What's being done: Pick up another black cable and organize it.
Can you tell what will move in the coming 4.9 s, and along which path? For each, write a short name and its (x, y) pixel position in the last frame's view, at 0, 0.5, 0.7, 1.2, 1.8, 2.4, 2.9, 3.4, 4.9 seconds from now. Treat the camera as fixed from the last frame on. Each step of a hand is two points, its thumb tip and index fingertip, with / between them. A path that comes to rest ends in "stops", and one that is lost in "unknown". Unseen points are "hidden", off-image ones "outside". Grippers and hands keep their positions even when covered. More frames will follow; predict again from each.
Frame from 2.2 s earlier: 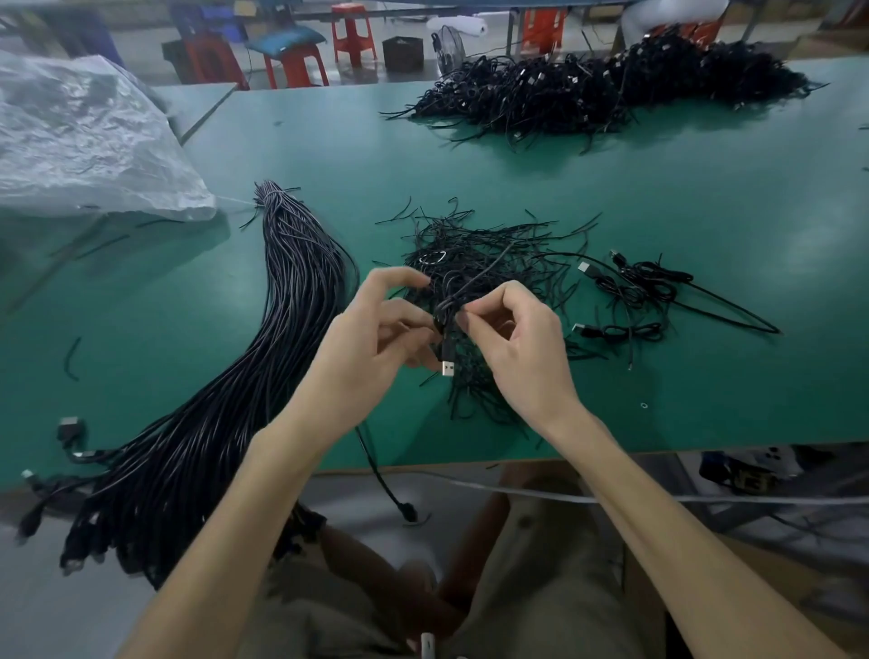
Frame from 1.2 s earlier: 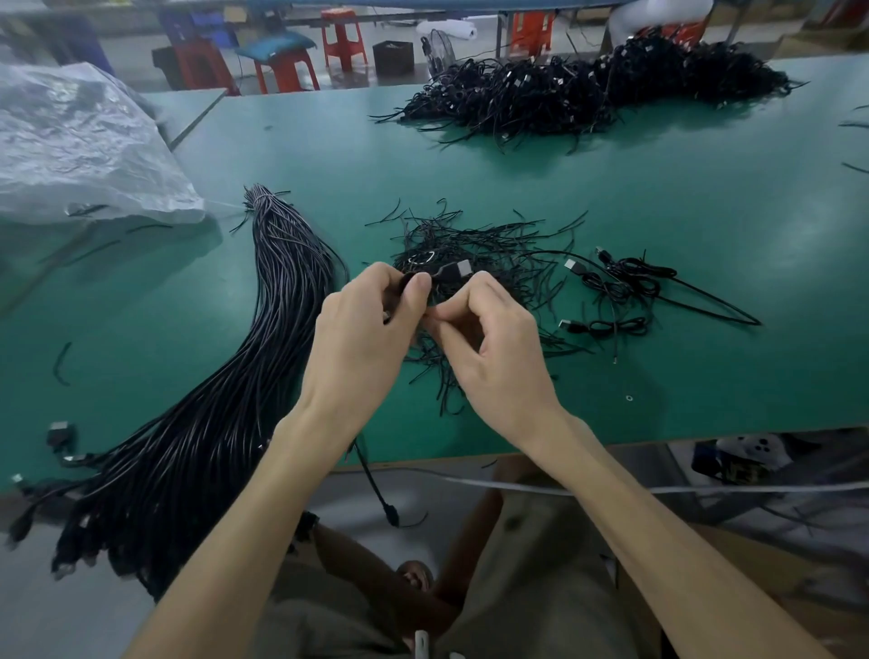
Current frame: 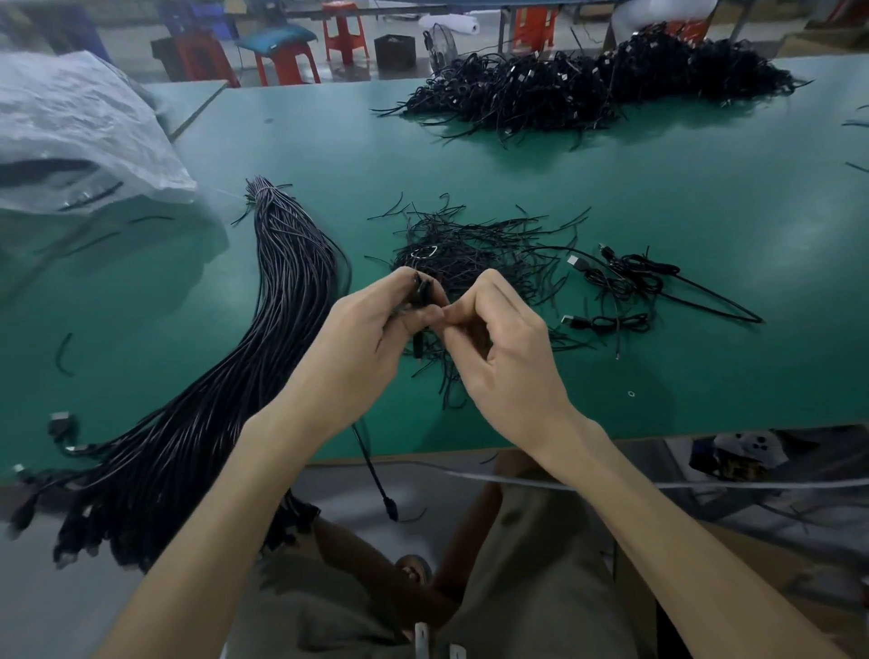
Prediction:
black USB cable: (422, 299) (412, 307) (414, 323) (420, 349) (463, 359) (604, 274) (594, 278) stops
black USB cable: (363, 446) (363, 446) (363, 446) (363, 446) (363, 446) (344, 385) (445, 359) (427, 346) (424, 439)
left hand: (424, 308)/(434, 307) (437, 291)/(414, 338) (436, 298)/(412, 354) (418, 325)/(428, 342) (455, 352)/(454, 340) (364, 370)/(323, 377) (446, 355)/(440, 369) (410, 307)/(417, 313) (350, 264)/(359, 276)
right hand: (445, 321)/(453, 330) (444, 324)/(449, 331) (449, 327)/(456, 336) (442, 343)/(449, 348) (462, 328)/(461, 338) (587, 275)/(609, 275) (454, 361)/(415, 302) (430, 353)/(432, 362) (457, 388)/(503, 421)

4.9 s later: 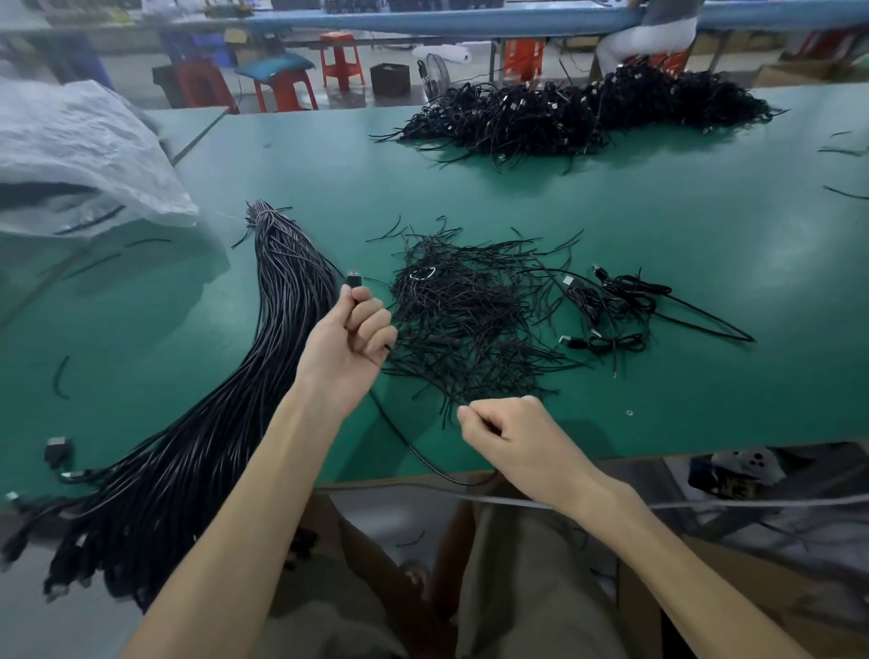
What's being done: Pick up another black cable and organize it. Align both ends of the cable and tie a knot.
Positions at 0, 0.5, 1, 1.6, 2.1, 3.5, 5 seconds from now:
black USB cable: (428, 462) (472, 386) (460, 460) (437, 334) (418, 350) (417, 306) (409, 312)
left hand: (352, 288)/(361, 299) (365, 267)/(387, 277) (404, 299)/(427, 352) (432, 321)/(477, 326) (391, 290)/(390, 296) (401, 287)/(444, 272) (379, 273)/(420, 269)
right hand: (458, 409)/(505, 442) (455, 403)/(452, 394) (475, 365)/(520, 421) (459, 309)/(463, 379) (437, 357)/(458, 422) (457, 297)/(478, 370) (438, 302)/(458, 360)

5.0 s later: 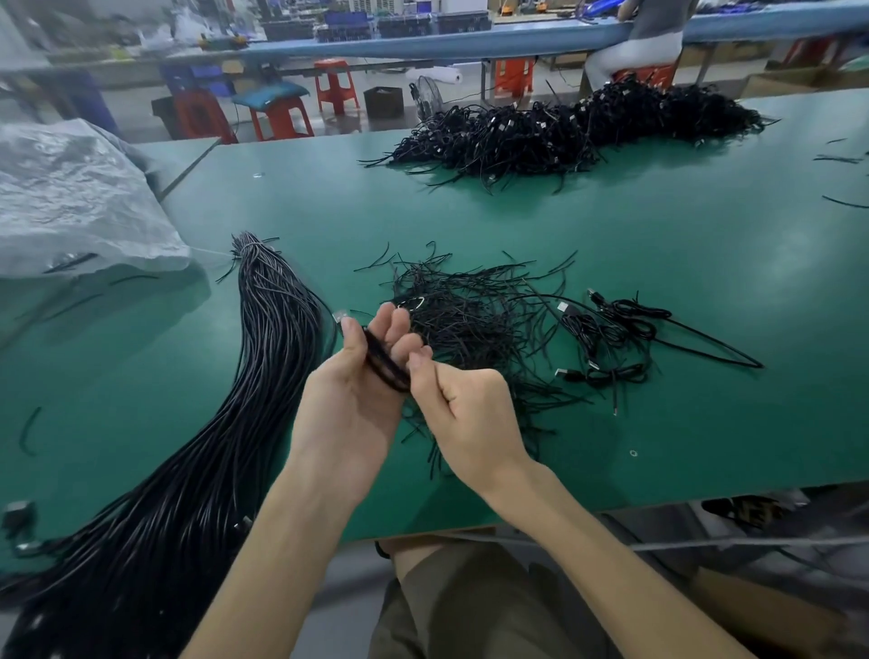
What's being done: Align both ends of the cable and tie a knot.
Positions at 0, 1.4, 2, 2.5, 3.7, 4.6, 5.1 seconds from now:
black USB cable: (384, 364) (401, 385) (426, 405) (422, 428) (366, 318) (385, 324) (384, 326)
black twist tie: hidden hidden hidden hidden hidden (471, 328) (489, 316)
left hand: (355, 317)/(399, 312) (399, 391)/(422, 403) (418, 411)/(424, 414) (429, 424)/(408, 449) (361, 321)/(370, 343) (378, 325)/(382, 352) (380, 326)/(384, 353)
right hand: (418, 348)/(440, 412) (400, 418)/(395, 398) (403, 442)/(412, 416) (425, 431)/(430, 432) (451, 348)/(471, 333) (469, 333)/(470, 325) (487, 318)/(488, 315)

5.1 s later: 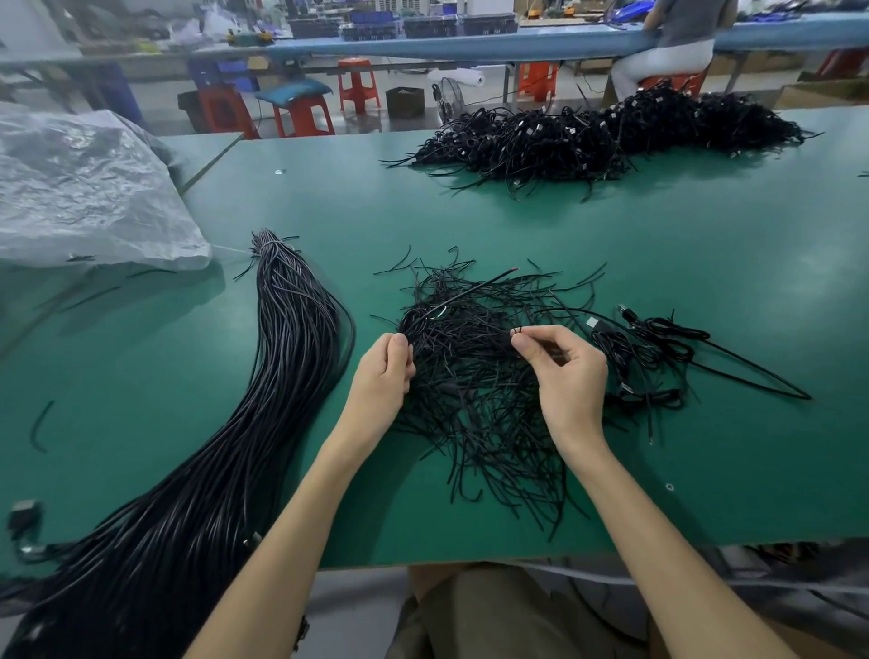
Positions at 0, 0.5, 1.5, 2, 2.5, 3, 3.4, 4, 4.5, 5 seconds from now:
black USB cable: (406, 336) (407, 336) (408, 337) (407, 337) (407, 336) (441, 343) (439, 341) (428, 339) (418, 336) (419, 336)
black twist tie: (517, 332) (529, 327) (543, 327) (534, 336) (482, 344) (473, 352) (465, 359) (460, 366) (480, 354) (496, 341)
left hand: (402, 335)/(405, 364) (404, 335)/(406, 364) (403, 337)/(406, 366) (403, 337)/(404, 367) (396, 336)/(405, 367) (440, 339)/(444, 375) (436, 335)/(444, 373) (431, 336)/(431, 371) (415, 333)/(417, 370) (416, 333)/(421, 368)
right hand: (516, 333)/(516, 330) (524, 328)/(525, 330) (539, 330)/(546, 330) (522, 333)/(528, 337) (488, 348)/(498, 355) (481, 354)/(491, 360) (473, 361)/(485, 367) (469, 361)/(475, 369) (488, 346)/(484, 354) (503, 341)/(500, 344)

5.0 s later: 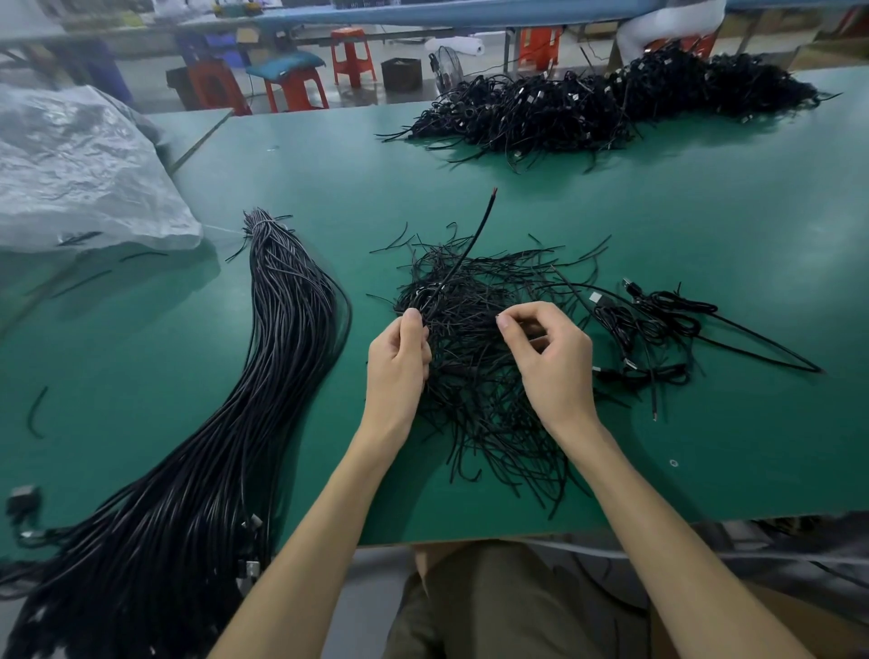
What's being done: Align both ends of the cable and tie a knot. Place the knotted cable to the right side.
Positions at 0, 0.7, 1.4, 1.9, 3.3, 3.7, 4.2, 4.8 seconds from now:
black USB cable: (417, 314) (448, 319) (465, 328) (474, 343) (473, 336) (467, 336) (469, 331) (463, 340)
black twist tie: (497, 318) (476, 322) (458, 345) (455, 355) (460, 353) (458, 352) (464, 347) hidden
left hand: (414, 310)/(420, 347) (442, 315)/(430, 358) (452, 320)/(447, 364) (461, 327)/(440, 373) (459, 323)/(465, 377) (448, 320)/(435, 375) (452, 313)/(442, 372) (447, 352)/(466, 316)
right hand: (504, 317)/(501, 321) (484, 320)/(482, 328) (455, 352)/(467, 321) (454, 362)/(455, 318) (462, 353)/(465, 347) (462, 355)/(461, 347) (477, 342)/(488, 357) (473, 340)/(477, 342)

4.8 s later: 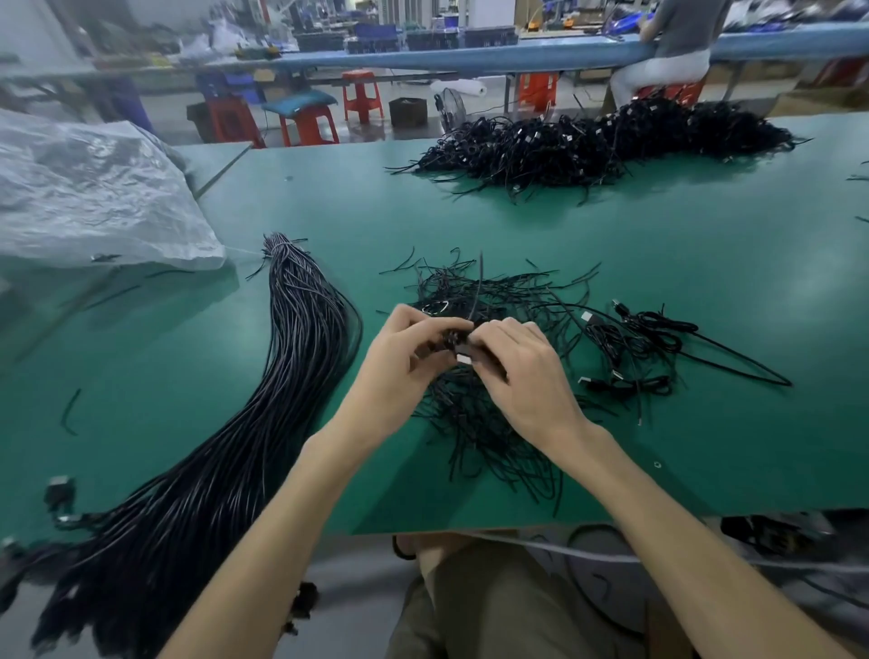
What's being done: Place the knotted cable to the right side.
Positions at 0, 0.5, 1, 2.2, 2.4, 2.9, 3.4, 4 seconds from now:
black USB cable: (460, 342) (460, 328) (469, 346) (611, 323) (615, 331) stops
black USB cable: hidden hidden hidden hidden hidden (352, 357) (411, 387) (398, 398)
left hand: (447, 358)/(463, 327) (449, 328)/(437, 347) (447, 365)/(478, 334) (374, 356)/(352, 356) (341, 378)/(315, 362) (351, 367)/(340, 362) (409, 397)/(383, 416) (395, 380)/(386, 424)
right hand: (470, 348)/(474, 350) (463, 340)/(470, 353) (487, 345)/(489, 354) (586, 319)/(595, 308) (601, 347)/(631, 307) (560, 363)/(569, 332) (502, 388)/(496, 351) (421, 387)/(409, 389)

